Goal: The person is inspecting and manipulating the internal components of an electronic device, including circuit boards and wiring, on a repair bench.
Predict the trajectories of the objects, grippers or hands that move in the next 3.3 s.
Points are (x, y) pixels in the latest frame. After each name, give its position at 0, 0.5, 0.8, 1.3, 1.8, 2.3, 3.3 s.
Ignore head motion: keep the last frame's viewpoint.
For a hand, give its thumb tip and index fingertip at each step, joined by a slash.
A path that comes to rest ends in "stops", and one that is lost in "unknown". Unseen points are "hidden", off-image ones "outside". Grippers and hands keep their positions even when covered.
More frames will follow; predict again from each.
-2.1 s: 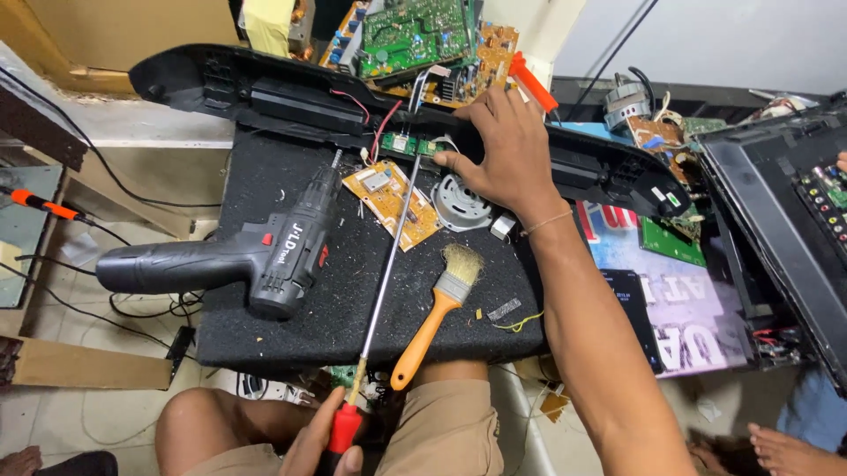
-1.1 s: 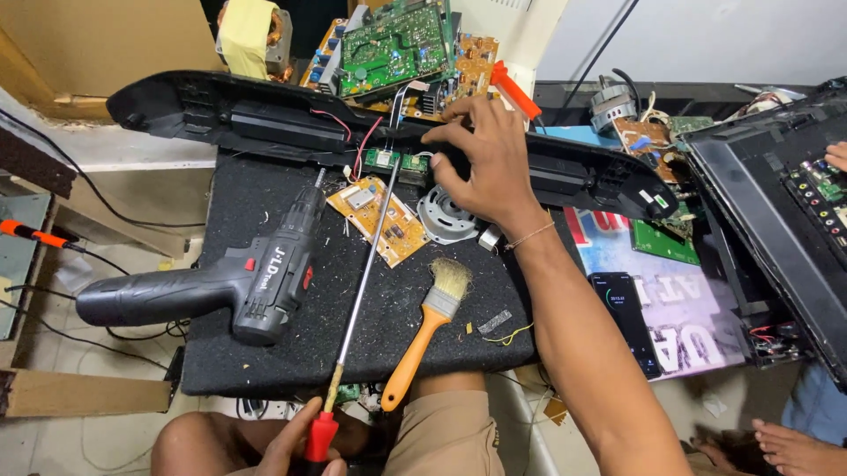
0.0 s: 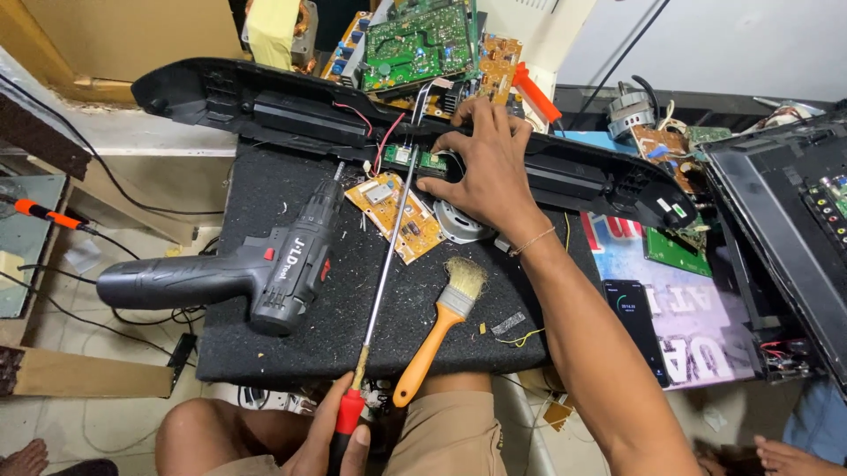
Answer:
right hand: (415, 186)/(436, 153) (409, 188)/(440, 151) (406, 189)/(435, 153) (415, 189)/(440, 156) (422, 187)/(440, 157) (417, 186)/(438, 157) (479, 121)/(487, 120)

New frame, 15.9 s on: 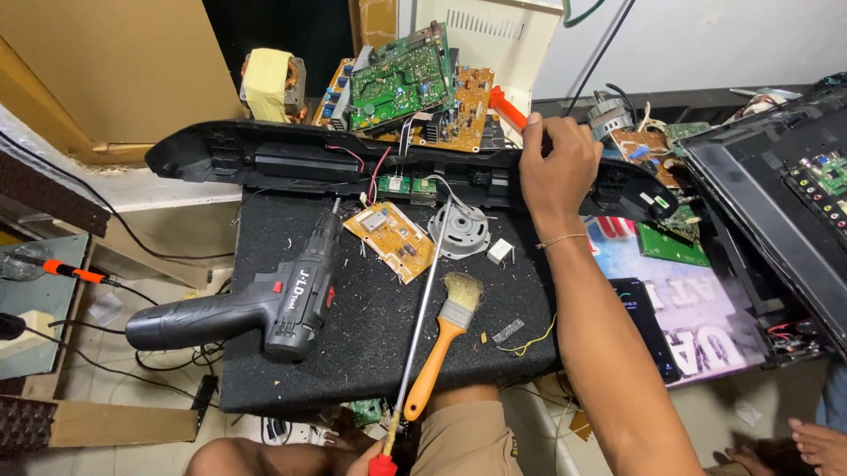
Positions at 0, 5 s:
long screwdriver with red and black handle: (412, 357) (342, 358)
long black plastic housing: (408, 164) (391, 159)
left hand: (383, 437)/(390, 440) (331, 470)/(315, 426)
right hand: (538, 116)/(536, 147) (456, 133)/(461, 156)

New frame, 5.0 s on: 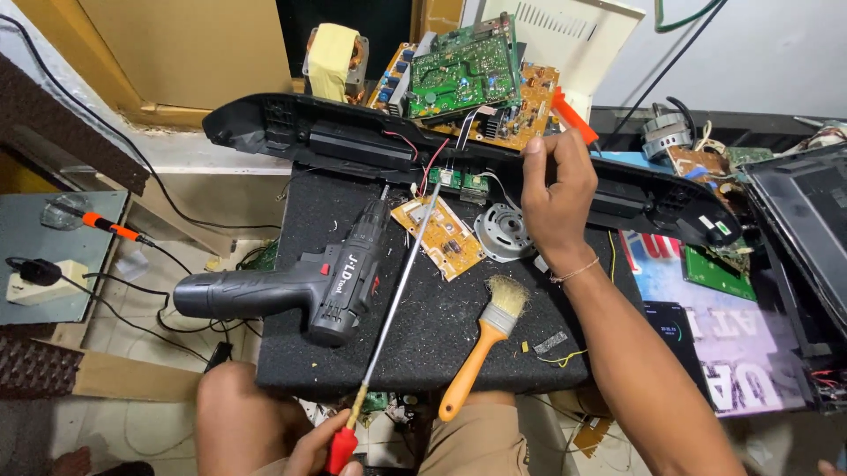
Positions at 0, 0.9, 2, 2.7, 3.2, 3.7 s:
long screwdriver with red and black handle: (377, 350) hidden (404, 344) stops
paintbrush with orange handle: (486, 338) (486, 338) (486, 338) (496, 337) (488, 328) (309, 382)
long black plastic housing: (461, 159) (464, 156) (460, 156) (471, 163) stops
right hand: (535, 139)/(534, 164) (506, 153)/(510, 171) (538, 139)/(536, 166) (580, 133)/(558, 162) (562, 138)/(545, 169) (524, 153)/(524, 181)

